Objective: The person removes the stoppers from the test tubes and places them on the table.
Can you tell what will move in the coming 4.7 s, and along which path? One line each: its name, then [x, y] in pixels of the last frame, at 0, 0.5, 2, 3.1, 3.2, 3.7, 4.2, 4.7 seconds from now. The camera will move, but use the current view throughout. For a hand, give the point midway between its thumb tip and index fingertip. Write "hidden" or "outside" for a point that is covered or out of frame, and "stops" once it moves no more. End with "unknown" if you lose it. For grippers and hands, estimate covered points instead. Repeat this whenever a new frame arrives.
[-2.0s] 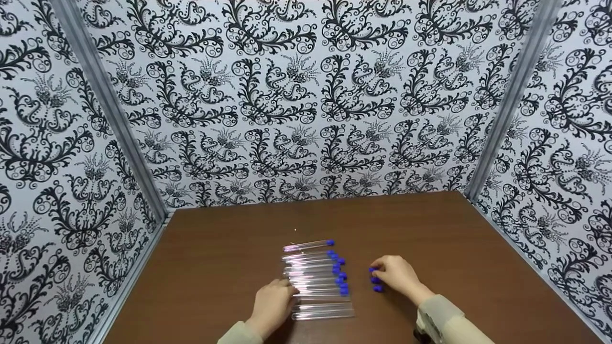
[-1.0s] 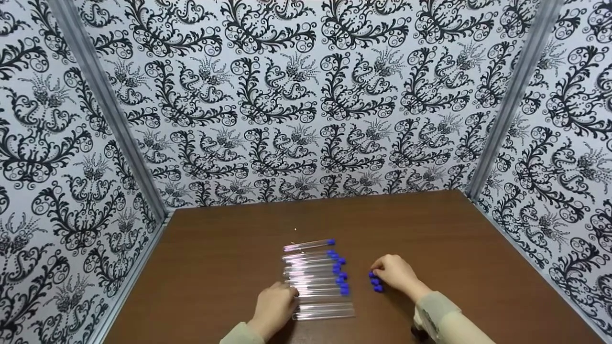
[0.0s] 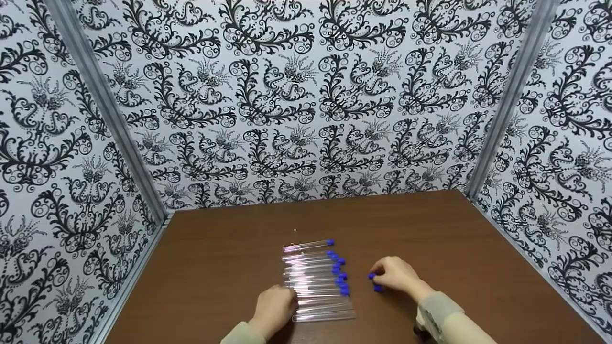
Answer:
clear test tube: [318, 294] [318, 294] [316, 295] [316, 284] [316, 281] [318, 276] stops
blue stopper: [345, 293] [345, 293] [345, 292] [346, 281] [347, 279] [347, 274] stops
left hand: [297, 308] [289, 302] [290, 301] [287, 282] [288, 280] [297, 275] [296, 278] [298, 281]
right hand: [374, 279] [370, 274] [348, 296] [347, 285] [347, 283] [346, 276] [349, 277] [352, 277]

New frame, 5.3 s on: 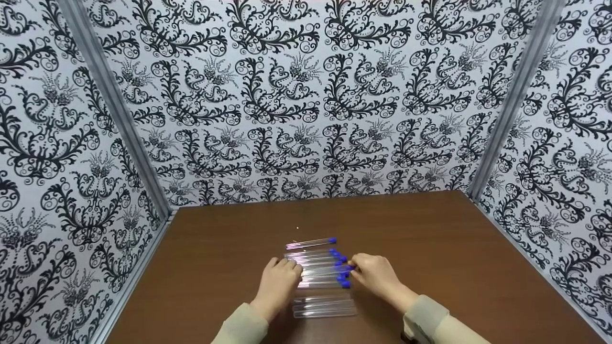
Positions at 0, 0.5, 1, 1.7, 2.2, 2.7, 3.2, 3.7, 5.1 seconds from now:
clear test tube: [320, 270] [320, 269] [320, 269] [320, 277] [320, 281] [320, 286] [320, 289] [320, 292] [321, 296]
blue stopper: [350, 269] [351, 264] [357, 262] [364, 260] [368, 260] [369, 262] [370, 266] [370, 269] hidden
left hand: [300, 278] [297, 278] [301, 271] [300, 281] [302, 287] [307, 291] [305, 294] stops
right hand: [354, 271] [355, 268] [357, 263] [363, 262] [369, 265] [371, 265] [371, 268] [371, 269] [353, 285]

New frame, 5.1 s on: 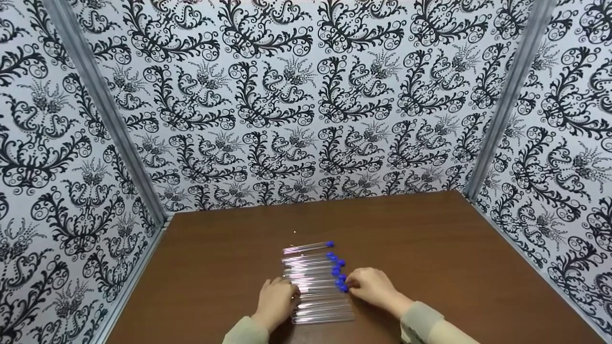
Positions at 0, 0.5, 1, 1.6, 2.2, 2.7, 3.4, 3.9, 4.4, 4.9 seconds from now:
clear test tube: [318, 291] [318, 291] [316, 292] [317, 290] [317, 283] [315, 278] stops
blue stopper: [344, 290] [344, 290] [344, 290] [345, 288] [346, 280] [343, 275] stops
left hand: [300, 302] [293, 299] [287, 294] [291, 297] [293, 290] stops
right hand: [351, 289] [348, 291] [348, 291] [348, 289] [348, 283] [345, 278] stops

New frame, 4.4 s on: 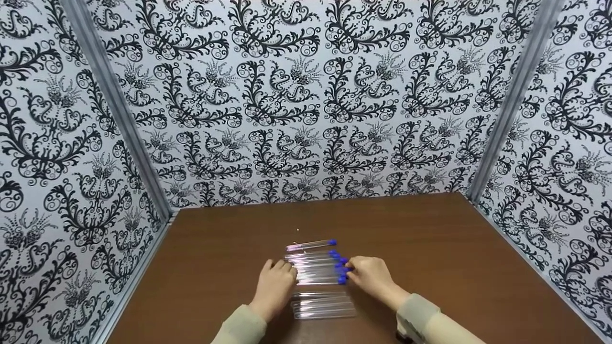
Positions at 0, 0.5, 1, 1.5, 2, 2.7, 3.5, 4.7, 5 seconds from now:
blue stopper: [346, 270] [349, 271] [350, 275] [350, 273] [350, 270] [351, 269] [350, 269] [358, 265] [361, 263]
right hand: [350, 273] [352, 274] [352, 279] [352, 276] [353, 273] [353, 272] [353, 272] [361, 268] [362, 267]

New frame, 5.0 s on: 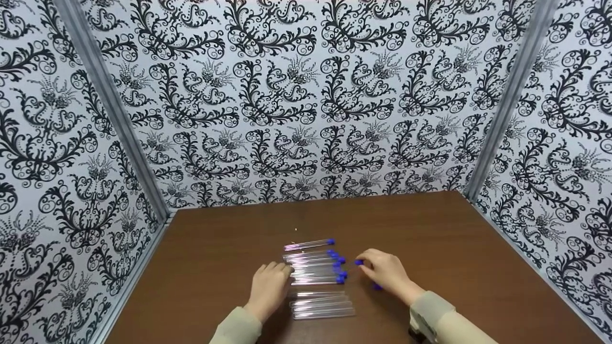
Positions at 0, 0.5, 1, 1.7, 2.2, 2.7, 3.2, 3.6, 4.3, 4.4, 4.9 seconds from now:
clear test tube: [315, 273] [316, 277] [317, 281] [317, 285] [318, 288] [318, 291] stops
left hand: [293, 278] [296, 284] [296, 287] [296, 290] [295, 294] [292, 294] [292, 294] [288, 290] stops
right hand: [361, 266] [367, 263] [368, 263] [369, 264] [368, 264] [368, 264] [360, 267] [351, 277] [344, 284] stops

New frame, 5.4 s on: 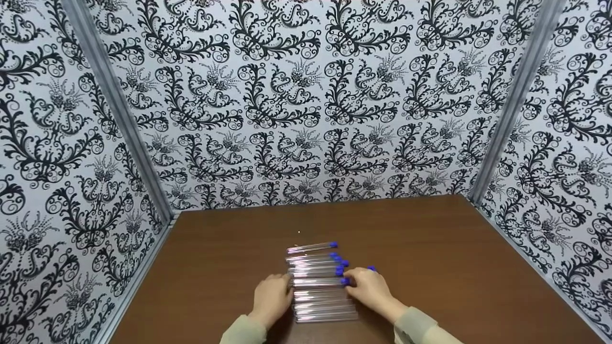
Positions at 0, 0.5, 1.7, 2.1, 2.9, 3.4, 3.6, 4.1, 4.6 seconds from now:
clear test tube: [318, 282] [319, 273] [318, 264] [319, 265] [320, 265] [319, 265] [319, 267] [319, 270] [319, 273]
blue stopper: [345, 281] [348, 272] [348, 263] [349, 264] [349, 264] [348, 263] [348, 266] [349, 271] [350, 274]
left hand: [293, 287] [293, 279] [294, 263] [292, 266] stops
right hand: [348, 285] [348, 276] [351, 264] [351, 267] [352, 269] [351, 268] [350, 270] [351, 275] [352, 276]

